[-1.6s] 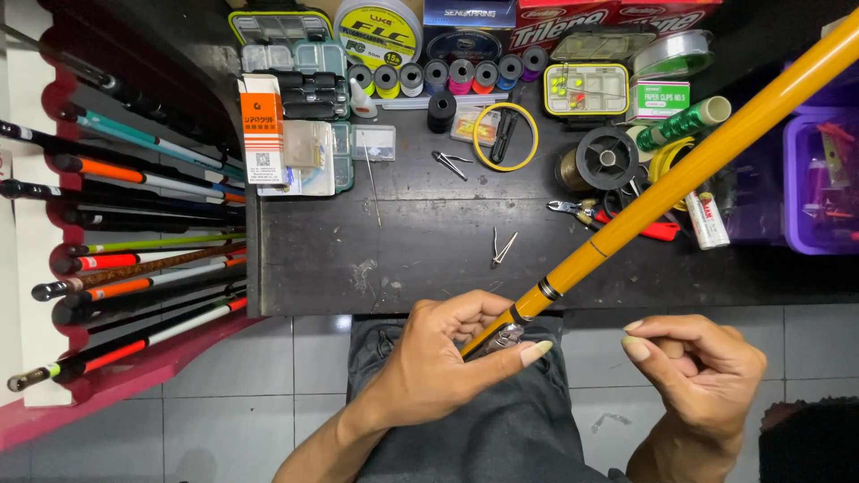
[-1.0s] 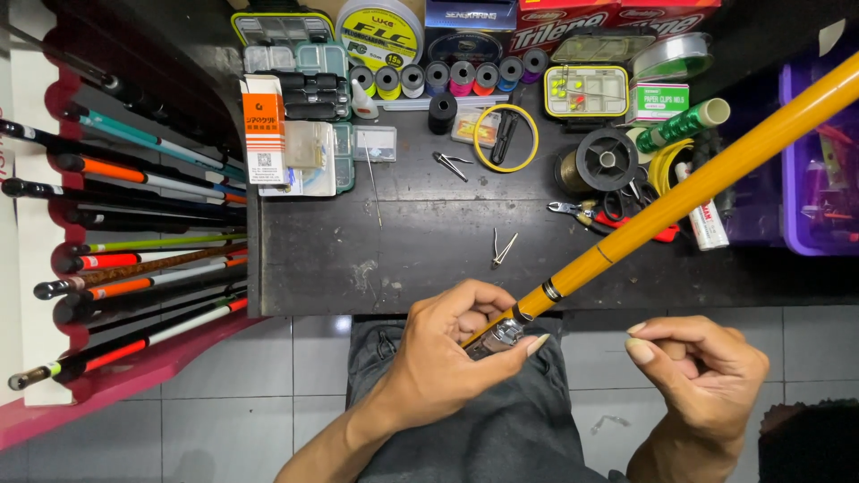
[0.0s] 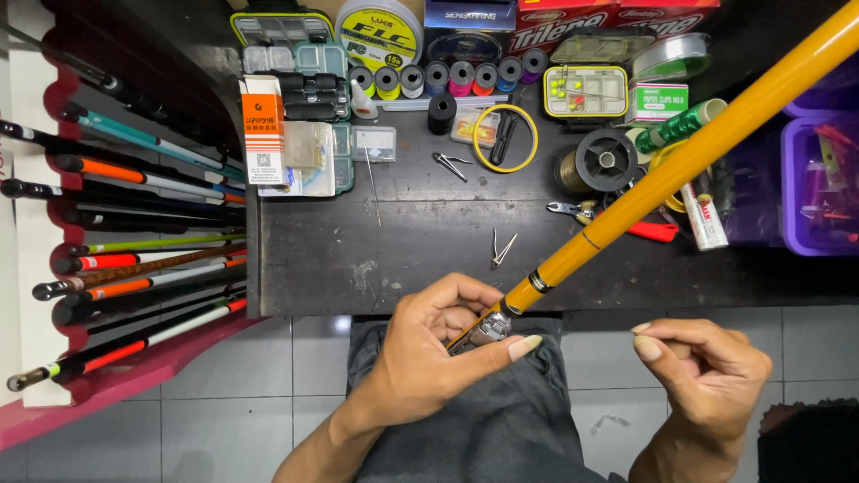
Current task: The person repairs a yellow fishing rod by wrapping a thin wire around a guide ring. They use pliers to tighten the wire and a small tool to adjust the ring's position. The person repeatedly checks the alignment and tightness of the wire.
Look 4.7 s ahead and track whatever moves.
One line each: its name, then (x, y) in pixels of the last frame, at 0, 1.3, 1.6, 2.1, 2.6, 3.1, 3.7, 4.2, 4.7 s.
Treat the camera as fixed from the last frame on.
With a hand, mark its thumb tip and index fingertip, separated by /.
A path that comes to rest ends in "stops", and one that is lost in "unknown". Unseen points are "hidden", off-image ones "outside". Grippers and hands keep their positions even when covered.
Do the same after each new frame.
yellow fishing rod: (642, 199) (641, 190) (639, 195) (640, 192) (634, 187) (658, 193) (611, 161) (608, 165) (626, 172)
left hand: (526, 346)/(503, 312) (502, 330)/(511, 307) (519, 335)/(490, 298) (519, 335)/(504, 306) (527, 333)/(502, 303) (536, 349)/(536, 327) (522, 336)/(494, 315) (520, 337)/(498, 317) (518, 346)/(513, 294)
right hand: (639, 338)/(645, 327) (649, 342)/(657, 329) (647, 341)/(654, 331) (647, 341)/(656, 329) (648, 340)/(656, 330) (644, 343)/(651, 331) (652, 345)/(662, 334) (659, 349)/(671, 337) (660, 349)/(672, 337)

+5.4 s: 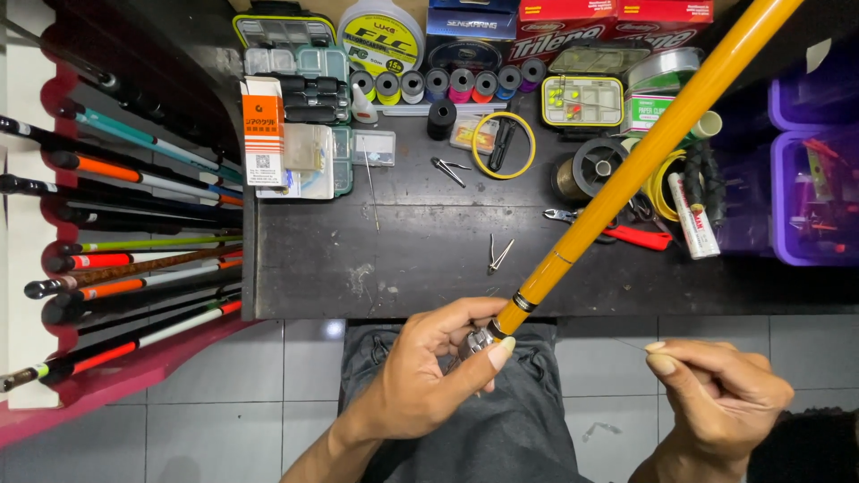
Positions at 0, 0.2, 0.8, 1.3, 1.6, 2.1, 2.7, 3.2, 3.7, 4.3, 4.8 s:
yellow fishing rod: (625, 182) (629, 184) (651, 193) (649, 195) (643, 192) (637, 213) (591, 287) (526, 299) (518, 291) stops
left hand: (506, 349)/(520, 314) (507, 353)/(521, 316) (533, 375)/(526, 325) (530, 365)/(539, 330) (541, 353)/(532, 346) (527, 325)/(483, 345) (510, 328)/(465, 333) (505, 315)/(464, 323) (494, 294)/(460, 316) (485, 289)/(463, 316) (492, 292)/(463, 325)
right hand: (653, 354)/(664, 342) (651, 352)/(664, 341) (646, 354)/(660, 342) (642, 355)/(657, 346) (635, 354)/(647, 344) (582, 334)/(586, 326) (603, 354)/(625, 350) (522, 316)/(543, 321) (523, 304)/(539, 310) (526, 295)/(545, 306) (522, 305)/(540, 315)

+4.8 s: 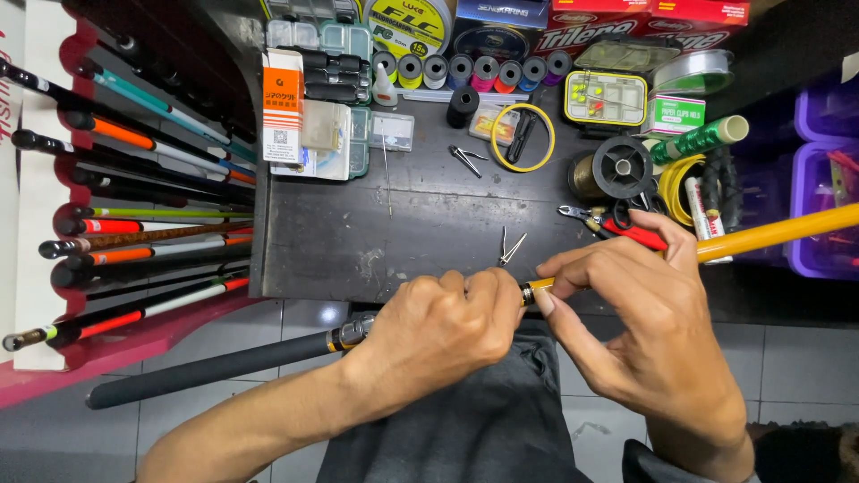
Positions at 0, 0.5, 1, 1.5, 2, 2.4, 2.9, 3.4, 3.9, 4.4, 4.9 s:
yellow fishing rod: (541, 287) (545, 289) (548, 285) (595, 213) (442, 138) (425, 136) (417, 137) (423, 132) (448, 126) (519, 164) (587, 202)
long metal needle: (387, 176) (387, 176) (387, 176) (387, 176) (377, 155) (381, 150) (450, 173) (454, 173) (438, 155) (501, 195) (597, 317)
left hand: (514, 282)/(482, 313) (519, 286)/(481, 305) (511, 306)/(470, 310) (418, 343)/(404, 336) (349, 350)/(333, 338) (326, 336)/(315, 332) (322, 334)/(313, 324) (327, 330)/(318, 320) (336, 327)/(328, 316) (410, 287)/(382, 294) (506, 272)/(463, 276)
right hand: (547, 295)/(566, 307) (550, 310)/(567, 315) (562, 350)/(576, 334) (607, 252)/(599, 251) (380, 174)/(395, 173) (384, 165)/(396, 174) (443, 166)/(450, 176) (448, 169)/(453, 180) (434, 160)/(440, 165) (521, 210)/(521, 219) (628, 340)/(632, 336)

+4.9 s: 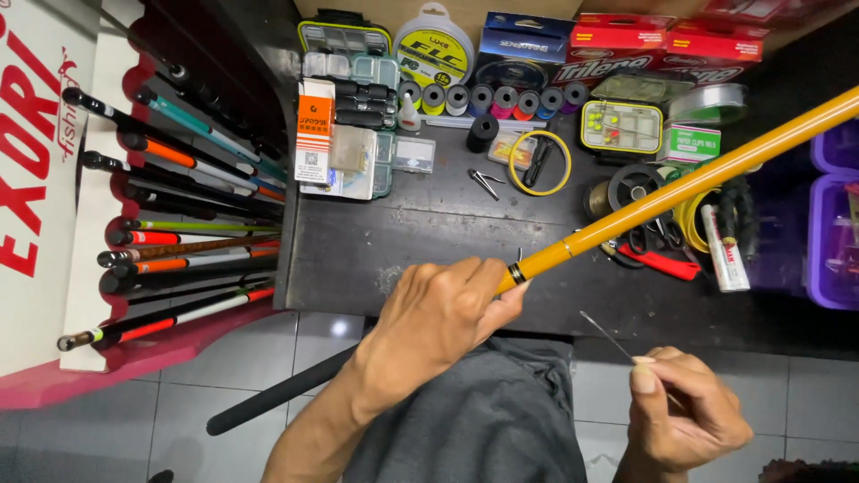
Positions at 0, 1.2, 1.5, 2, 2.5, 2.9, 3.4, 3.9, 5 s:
yellow fishing rod: (604, 229) (610, 243) (609, 243) (608, 237) (609, 218) (571, 182) (488, 168) (492, 168) (509, 174)
long metal needle: (612, 341) (585, 323) (577, 321) (600, 323) (598, 260) (569, 240) (540, 219) (517, 203) (572, 173)
yellow ring: (540, 162) (540, 162) (540, 162) (540, 162) (540, 162) (540, 162) (540, 162) (540, 162) (561, 172)
left hand: (523, 294)/(481, 296) (544, 299)/(498, 298) (544, 299)/(498, 300) (535, 294)/(493, 298) (493, 310)/(463, 317) (434, 337)/(417, 340) (390, 351)/(375, 347) (393, 344)/(377, 338) (406, 348)/(392, 337)
right hand: (643, 365)/(647, 361) (612, 348)/(618, 344) (603, 345)/(610, 340) (632, 353)/(638, 349) (602, 271)/(599, 276) (483, 219)/(489, 227) (431, 196)/(438, 204) (527, 211)/(533, 221) (565, 194)/(566, 201)

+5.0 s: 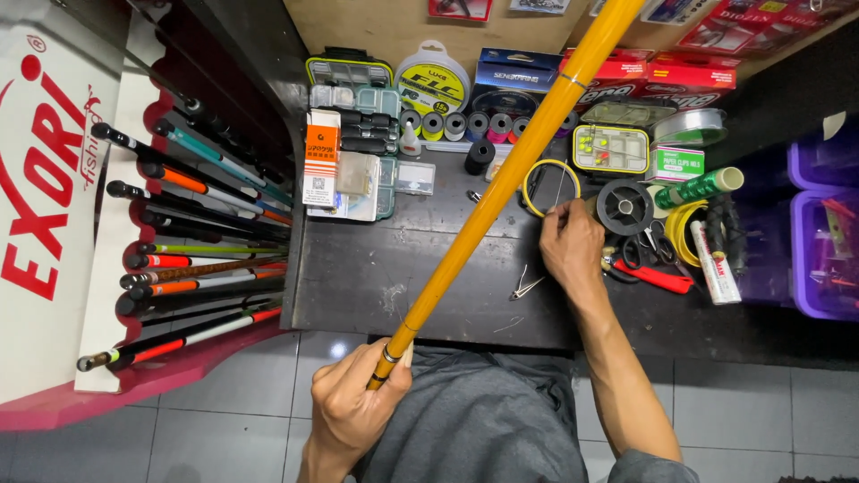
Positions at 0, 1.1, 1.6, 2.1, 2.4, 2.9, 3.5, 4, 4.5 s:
yellow fishing rod: (499, 192) (559, 199) (601, 212) (619, 216) (631, 222) (637, 236) (622, 234) (629, 239) (641, 244)
long metal needle: (560, 190) (508, 209) stops
silver nail clipper: (525, 284) (525, 284) (548, 285) (555, 308) (569, 319) (599, 334) (613, 332) (620, 363) (638, 382)
left hand: (407, 358)/(394, 348) (446, 357)/(433, 355) (517, 355)/(490, 348) (549, 367)/(500, 295) (558, 371)/(512, 289) (508, 320)/(534, 307) (546, 356)/(543, 322) (564, 370)/(551, 319) (562, 390)/(559, 332)
right hand: (556, 210)/(557, 216) (537, 237)/(545, 248) (526, 281)/(544, 281) (541, 299)/(547, 310) (564, 300)/(576, 317) (557, 366)/(590, 332) (559, 360)/(609, 339) (566, 386)/(613, 371) (662, 412)/(650, 383)

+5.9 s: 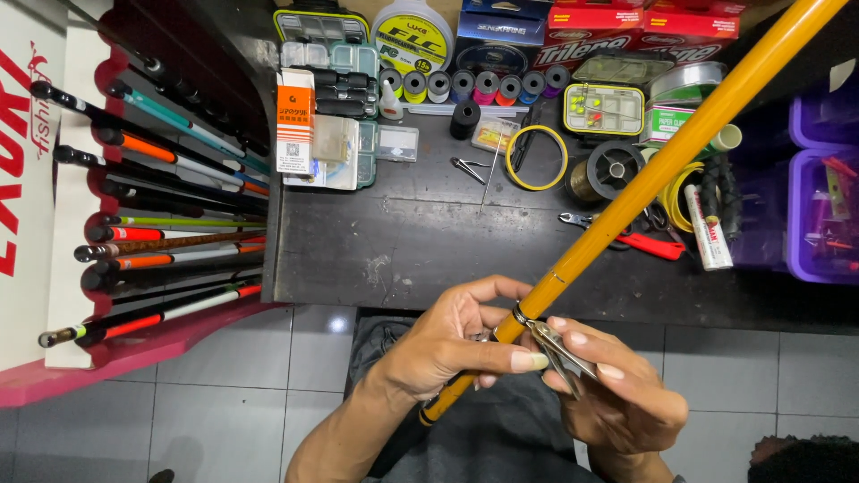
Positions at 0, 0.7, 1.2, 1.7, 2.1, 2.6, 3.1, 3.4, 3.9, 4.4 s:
yellow fishing rod: (625, 207) (625, 208) (615, 205) (595, 181) (579, 179) (564, 180) (527, 175) (567, 180) (611, 177) (657, 182)
silver nail clipper: (558, 352) (559, 352) (606, 340) (546, 276) (540, 277) (540, 277) (507, 268) (544, 263) (549, 270) (559, 285)
left hand: (528, 360)/(542, 302) (531, 363)/(542, 303) (539, 362)/(535, 301) (529, 338)/(512, 282) (526, 329)/(508, 274) (513, 325)/(492, 276) (494, 322)/(468, 271) (514, 334)/(491, 282) (529, 336)/(518, 269) (550, 324)/(536, 265)
right hand: (554, 383)/(610, 375) (558, 378)/(611, 373) (598, 359)/(654, 335) (528, 273)/(548, 279) (530, 300)/(518, 279) (501, 322)/(498, 323) (487, 265)/(489, 262) (529, 257)/(528, 255) (530, 274)/(555, 265) (547, 288)/(549, 286)

